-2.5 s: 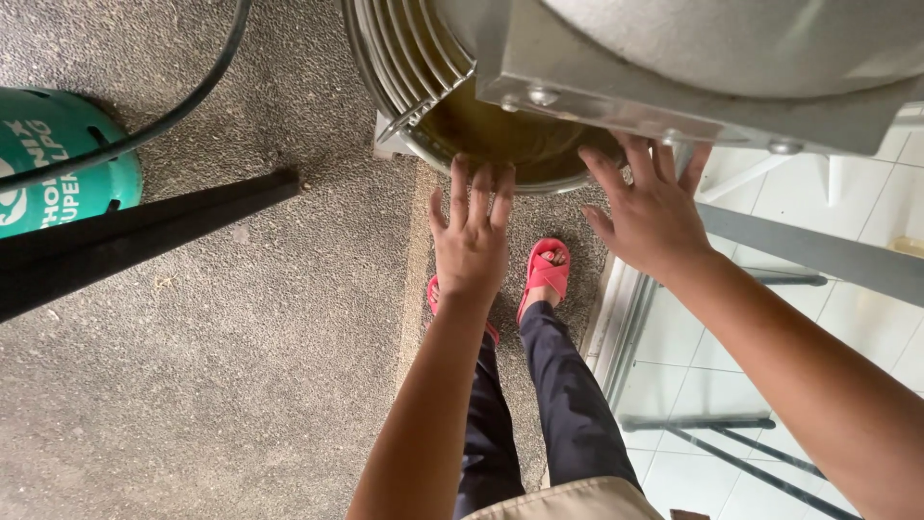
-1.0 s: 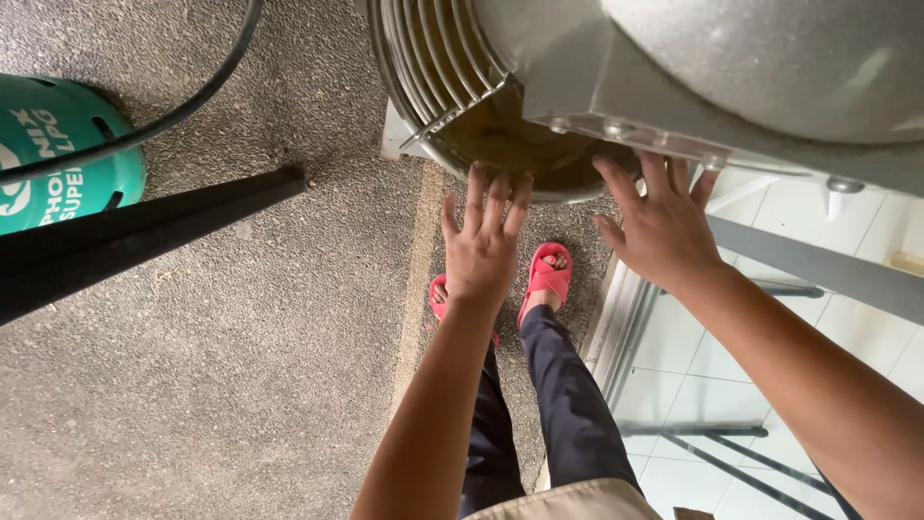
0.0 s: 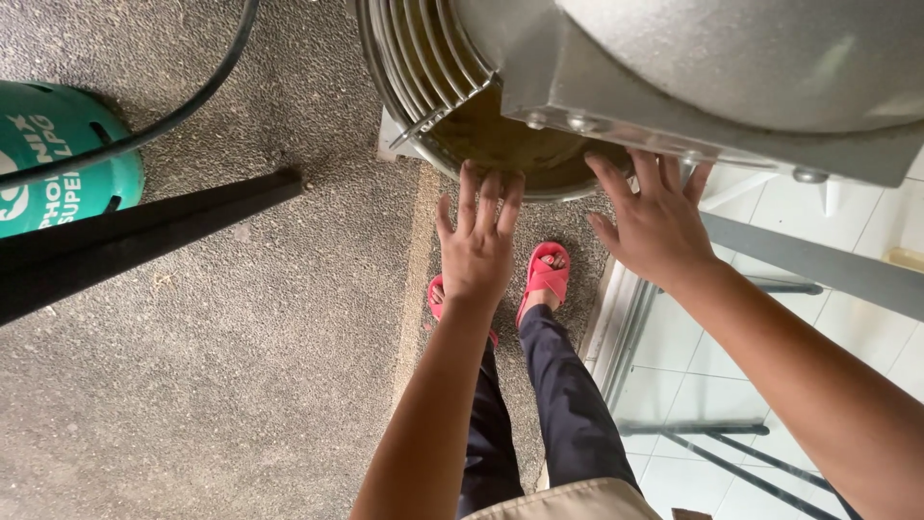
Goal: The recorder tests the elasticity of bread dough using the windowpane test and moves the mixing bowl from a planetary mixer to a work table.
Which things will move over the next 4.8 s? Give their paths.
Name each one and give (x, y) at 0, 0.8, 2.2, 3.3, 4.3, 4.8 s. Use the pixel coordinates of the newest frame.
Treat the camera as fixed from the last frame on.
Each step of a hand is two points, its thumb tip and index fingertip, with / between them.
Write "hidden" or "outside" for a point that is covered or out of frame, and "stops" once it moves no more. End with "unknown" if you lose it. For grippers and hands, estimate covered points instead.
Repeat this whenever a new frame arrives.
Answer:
right hand: (588, 221)/(592, 161) (647, 205)/(676, 159) (708, 174)/(716, 147) (616, 217)/(628, 154) (615, 218)/(625, 158) (613, 215)/(618, 152)

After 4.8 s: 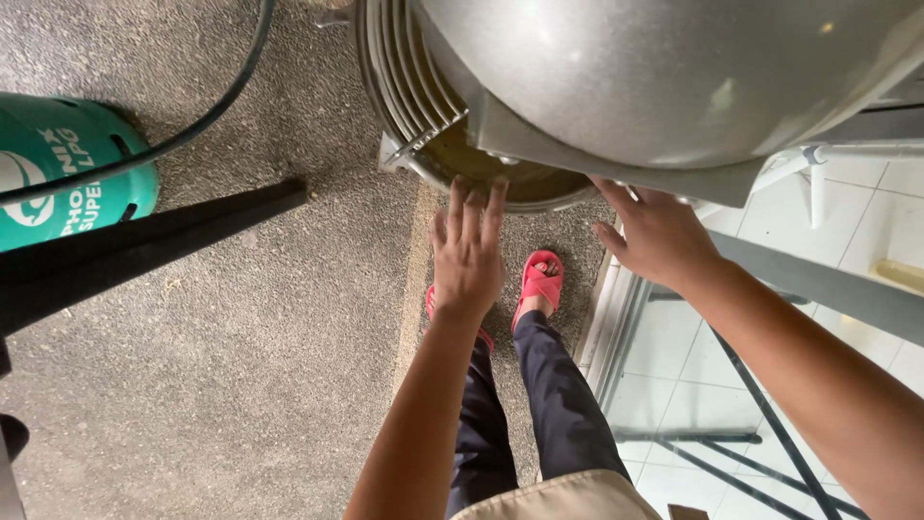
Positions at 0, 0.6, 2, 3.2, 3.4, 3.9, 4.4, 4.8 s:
wire mixer bowl guard: (410, 81) (407, 89) (405, 19) stops
left hand: (479, 241)/(498, 180) (463, 197)/(455, 144) (477, 204)/(472, 191) (492, 239)/(450, 209) (470, 280)/(430, 252) (443, 338)/(413, 317) (433, 320)/(406, 302) (436, 321)/(410, 304)
right hand: (595, 224)/(599, 165) (717, 116)/(717, 102) outside unknown

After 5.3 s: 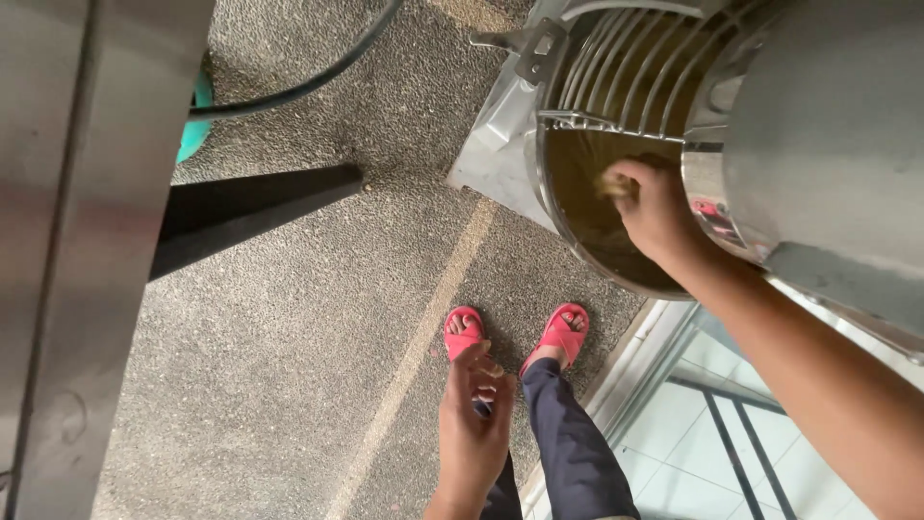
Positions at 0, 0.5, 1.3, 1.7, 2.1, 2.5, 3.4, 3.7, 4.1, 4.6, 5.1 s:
small piece of yellow dough: (615, 185) (687, 279) (682, 361) (694, 363) (657, 384) (653, 398) (621, 358) (622, 365) (753, 479) outside hidden
left hand: (510, 381)/(485, 347) (582, 363)/(554, 318) (690, 388)/(661, 335) (660, 378)/(648, 346) (647, 383)/(632, 351) (665, 442)/(638, 360) (612, 395)/(594, 347) (633, 384)/(609, 337) outside/(700, 425) unknown
right hand: (617, 190)/(610, 175) (674, 303)/(704, 264) (678, 391)/(727, 348) (668, 398)/(809, 358) (652, 405)/(783, 373) (640, 427)/(775, 374) (636, 500)/(714, 374) outside/(714, 383) outside outside unknown

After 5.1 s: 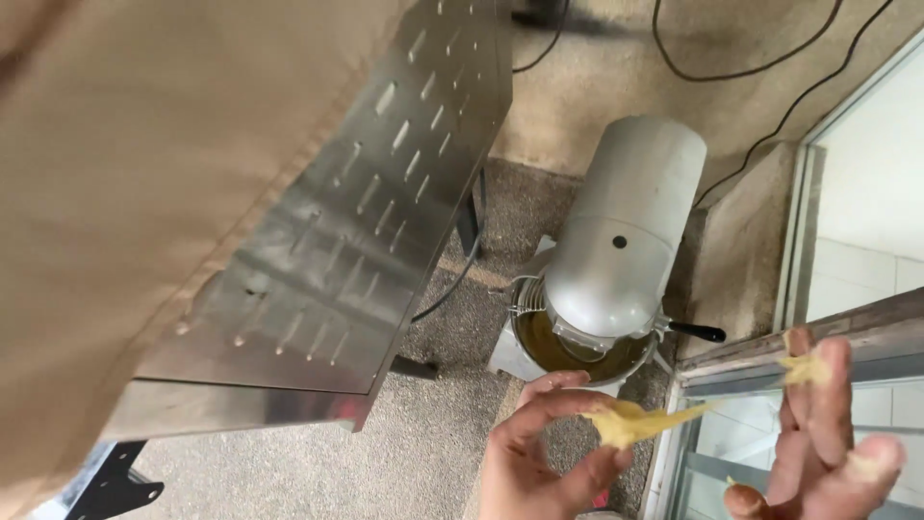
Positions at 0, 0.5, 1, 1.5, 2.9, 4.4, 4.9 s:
small piece of yellow dough: (630, 423) (657, 449) (672, 459) (661, 457) (628, 420) (583, 411) (607, 424)
left hand: (619, 452)/(606, 415) outside/(636, 421) (652, 495)/(615, 399) outside/(671, 436) (578, 439)/(593, 411) (551, 428)/(583, 387) (579, 480)/(590, 397)
right hand: (710, 469)/(840, 395) (695, 451)/(674, 390) (748, 492)/(753, 362) (680, 472)/(648, 436) (686, 445)/(661, 396) (664, 429)/(613, 348) (656, 428)/(632, 413)

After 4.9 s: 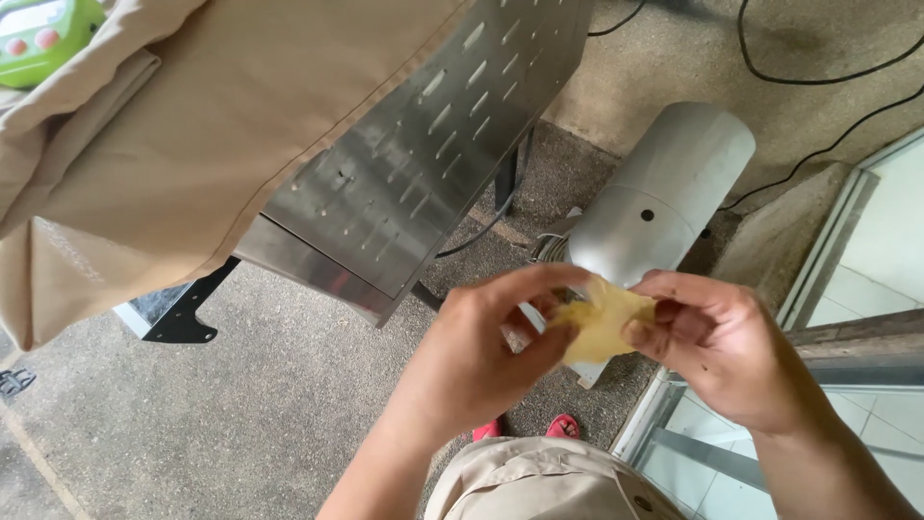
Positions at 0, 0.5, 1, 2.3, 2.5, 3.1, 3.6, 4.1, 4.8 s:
small piece of yellow dough: (603, 321) (618, 311) (602, 313) (629, 304) (620, 291) (628, 287) (618, 281) (613, 309) (633, 288)
left hand: (575, 340)/(599, 286) (586, 318)/(585, 291) (588, 304)/(597, 291) (592, 316)/(601, 306) (585, 310)/(594, 287) (567, 297)/(595, 234) (559, 287)/(593, 246) (595, 298)/(656, 279) (585, 276)/(592, 260)
right hand: (640, 341)/(624, 326) (655, 345)/(633, 293) (646, 343)/(615, 292) (667, 338)/(659, 303) (667, 329)/(663, 314) (685, 325)/(712, 268) (692, 313)/(702, 247) (646, 326)/(626, 293) (679, 296)/(680, 251)

